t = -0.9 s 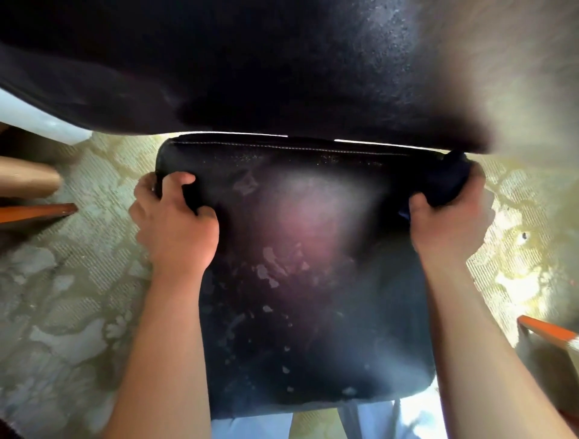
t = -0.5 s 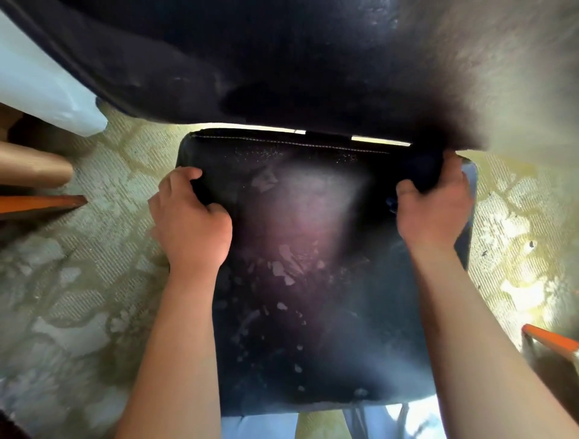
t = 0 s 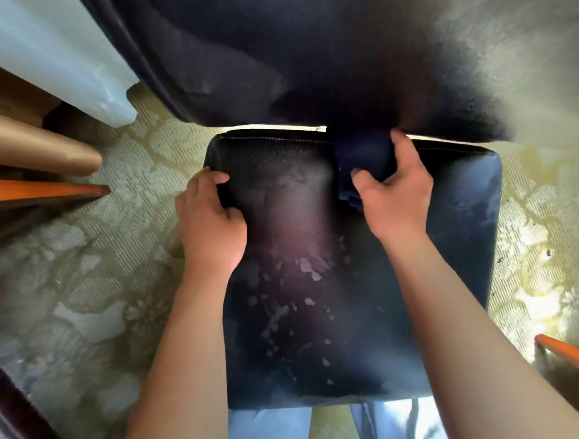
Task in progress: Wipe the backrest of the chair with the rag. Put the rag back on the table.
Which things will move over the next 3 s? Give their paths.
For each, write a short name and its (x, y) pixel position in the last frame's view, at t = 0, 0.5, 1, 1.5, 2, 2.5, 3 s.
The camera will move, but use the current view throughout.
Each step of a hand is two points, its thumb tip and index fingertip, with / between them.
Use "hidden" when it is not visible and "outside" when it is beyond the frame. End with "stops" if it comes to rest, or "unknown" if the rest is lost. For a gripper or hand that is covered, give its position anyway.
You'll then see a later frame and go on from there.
dark blue rag: (364, 165) (349, 151) (277, 163) (288, 156) (272, 157) (338, 218) hidden
left hand: (222, 214)/(222, 176) (215, 214)/(219, 175) (203, 216)/(207, 197) (209, 216)/(218, 198) (218, 203)/(228, 179) (347, 259)/(300, 199) unknown
right hand: (355, 169)/(385, 129) (341, 163)/(371, 132) (278, 169)/(305, 130) (275, 159)/(305, 126) (273, 162)/(290, 118) (366, 265)/(377, 137) unknown

